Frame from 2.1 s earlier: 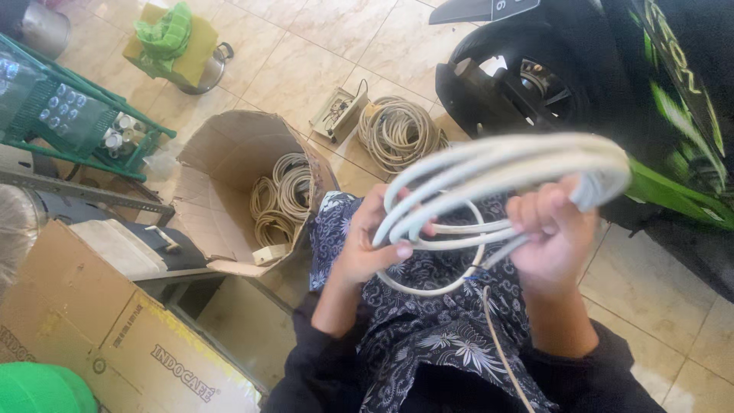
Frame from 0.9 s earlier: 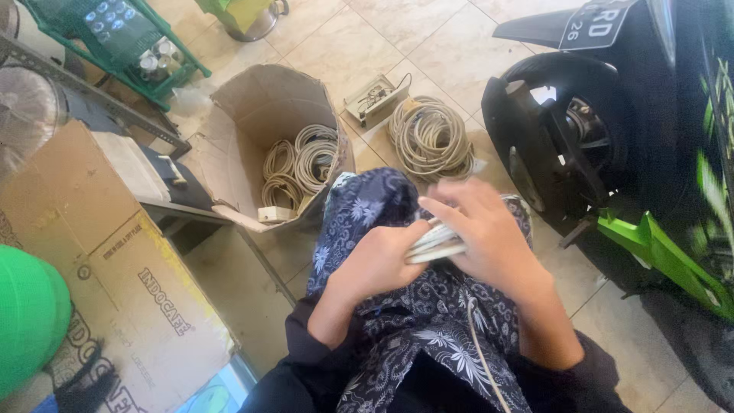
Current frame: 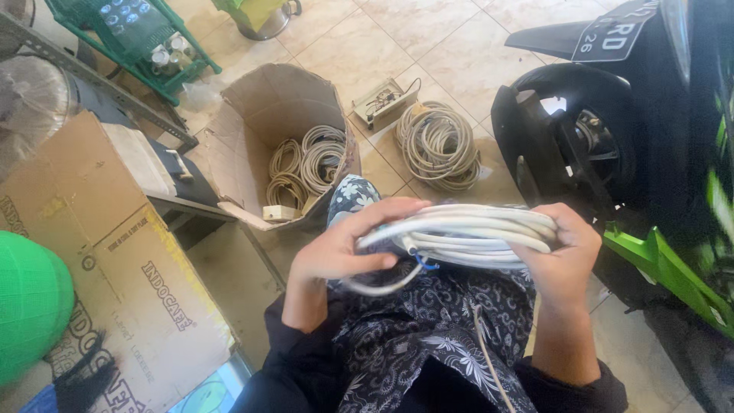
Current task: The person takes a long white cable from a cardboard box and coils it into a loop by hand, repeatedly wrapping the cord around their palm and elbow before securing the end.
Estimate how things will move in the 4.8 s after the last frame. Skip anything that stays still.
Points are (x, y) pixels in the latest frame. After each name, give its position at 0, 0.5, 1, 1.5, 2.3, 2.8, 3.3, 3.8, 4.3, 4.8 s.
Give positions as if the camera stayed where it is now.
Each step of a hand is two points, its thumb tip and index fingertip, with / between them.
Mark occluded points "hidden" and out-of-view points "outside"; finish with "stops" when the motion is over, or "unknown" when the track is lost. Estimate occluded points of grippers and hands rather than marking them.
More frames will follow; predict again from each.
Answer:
white coiled cable: (461, 239) (471, 237) (481, 230) (468, 249) (435, 241) (431, 259) (473, 228) (492, 232) (508, 240) (542, 232)
left hand: (394, 265)/(418, 208) (416, 221)/(439, 195) (416, 200)/(439, 194) (416, 245)/(442, 247) (428, 275)/(436, 250) (432, 284)/(438, 262) (445, 244)/(439, 191) (448, 201)/(447, 145) (449, 213)/(439, 203) (451, 206)/(463, 191)
right hand: (509, 235)/(525, 216) (518, 233)/(535, 214) (528, 235)/(538, 222) (504, 270)/(512, 263) (448, 264)/(495, 238) (450, 278)/(443, 260) (495, 243)/(496, 237) (522, 257)/(526, 250) (536, 267)/(545, 255) (601, 254)/(595, 252)

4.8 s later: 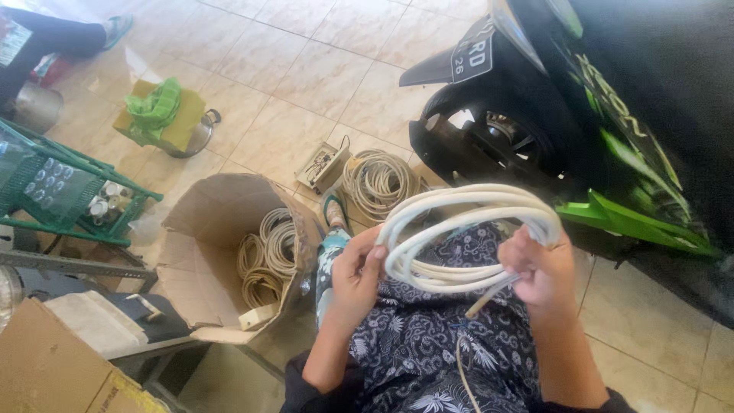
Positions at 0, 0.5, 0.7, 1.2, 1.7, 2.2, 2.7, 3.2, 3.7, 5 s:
white coiled cable: (468, 239) (442, 234) (423, 229) (338, 255) (354, 209) (370, 213) (380, 214) (383, 208) (380, 207) (391, 210)
left hand: (380, 249)/(385, 230) (369, 250)/(367, 234) (347, 254)/(350, 236) (304, 272)/(290, 262) (295, 240)/(292, 234) (306, 235)/(309, 235) (319, 237)/(321, 238) (336, 237)/(327, 229) (335, 237)/(318, 223) (342, 264)/(335, 250)
right hand: (525, 237)/(522, 236) (488, 231)/(496, 238) (470, 225)/(471, 224) (369, 257)/(371, 246) (394, 205)/(392, 190) (402, 219)/(412, 210) (413, 212)/(423, 207) (418, 218)/(431, 212) (415, 219)/(426, 209) (436, 204)/(436, 207)

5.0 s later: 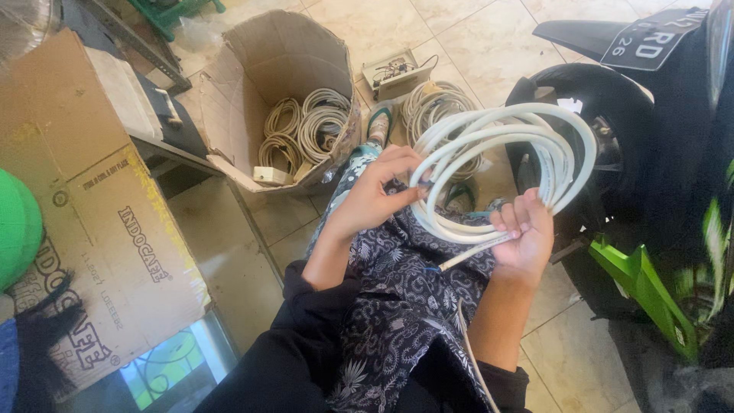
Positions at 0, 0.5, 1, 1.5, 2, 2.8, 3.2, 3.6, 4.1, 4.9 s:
white coiled cable: (499, 174) (495, 169) (489, 181) (496, 174) (491, 172) (478, 183) (482, 194) (480, 194) (477, 196) (484, 203)
left hand: (424, 196)/(428, 179) (422, 182)/(424, 152) (409, 207)/(411, 195) (426, 193)/(423, 179) (420, 172)/(411, 174) (417, 169)/(411, 157) (411, 195)/(419, 183) (419, 199)/(433, 186) (424, 183)/(431, 143) (433, 184)/(426, 186)
right hand: (536, 195)/(534, 198) (529, 194)/(531, 201) (514, 196)/(514, 199) (524, 197)/(526, 201) (521, 197)/(528, 202) (509, 199)/(521, 200) (514, 202)/(526, 201) (511, 199)/(522, 203) (504, 205)/(519, 204) (522, 221)/(534, 213)

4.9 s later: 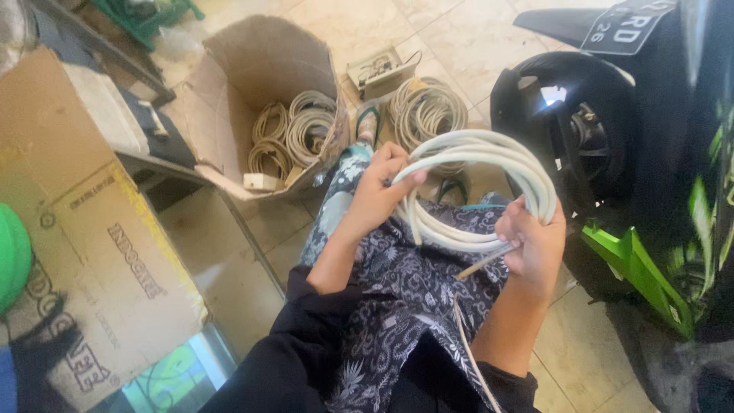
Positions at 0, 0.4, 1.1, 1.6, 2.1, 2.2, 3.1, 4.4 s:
white coiled cable: (475, 192) (464, 196) (470, 210) (462, 242) (468, 267) (474, 266) (426, 234) (460, 87)
left hand: (422, 177)/(415, 178) (418, 176)/(424, 150) (435, 204)/(425, 201) (428, 233)/(444, 203) (437, 264)/(461, 256) (440, 259)/(471, 255) (396, 246)/(417, 236) (424, 85)/(425, 82)
right hand: (514, 207)/(525, 198) (491, 209)/(503, 199) (503, 224)/(512, 212) (498, 259)/(503, 244) (504, 280)/(512, 268) (511, 279)/(516, 264) (456, 221)/(462, 212) (466, 92)/(467, 94)

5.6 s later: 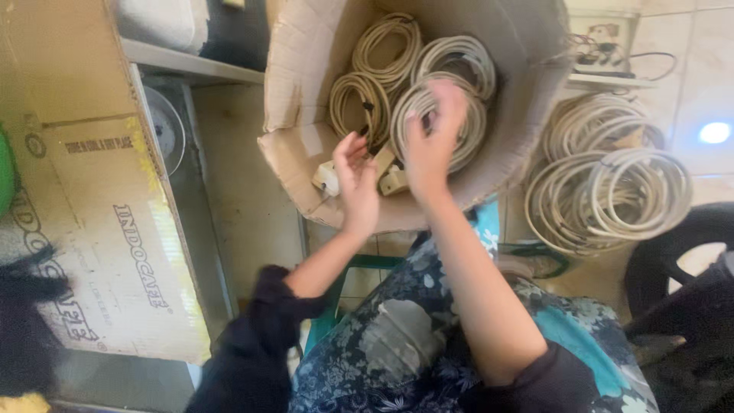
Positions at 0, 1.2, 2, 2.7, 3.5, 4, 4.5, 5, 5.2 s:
cream coiled cable with black tape: (359, 107) (352, 99) (464, 291) outside outside outside outside outside outside
left hand: (373, 162)/(352, 131) (364, 98)/(348, 93) (446, 397)/(446, 351) outside outside outside outside outside outside
right hand: (412, 116)/(428, 84) (361, 138)/(368, 121) (640, 382)/(525, 314) outside outside outside outside outside outside

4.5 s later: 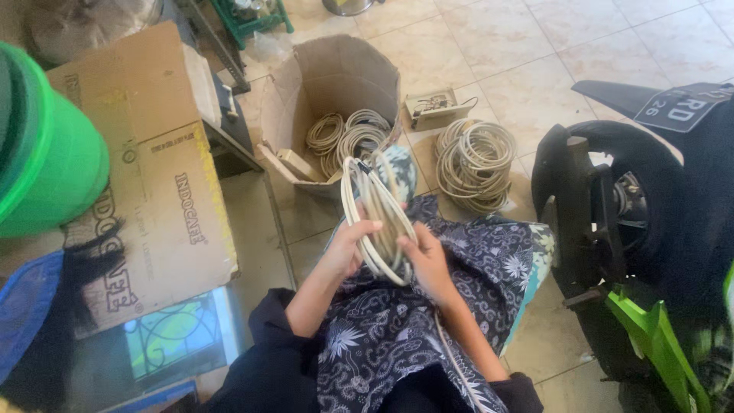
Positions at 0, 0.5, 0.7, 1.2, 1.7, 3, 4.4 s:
left hand: (375, 228)/(384, 198) (384, 227)/(395, 219) (389, 227)/(398, 219) (369, 226)/(374, 216) (364, 222)/(365, 209) (371, 222)/(365, 201) (378, 227)/(375, 213)
right hand: (399, 237)/(398, 237) (413, 234)/(402, 222) (425, 234)/(410, 233) (404, 235)/(395, 240) (385, 248)/(383, 248) (412, 237)/(415, 223) (398, 241)/(393, 247)

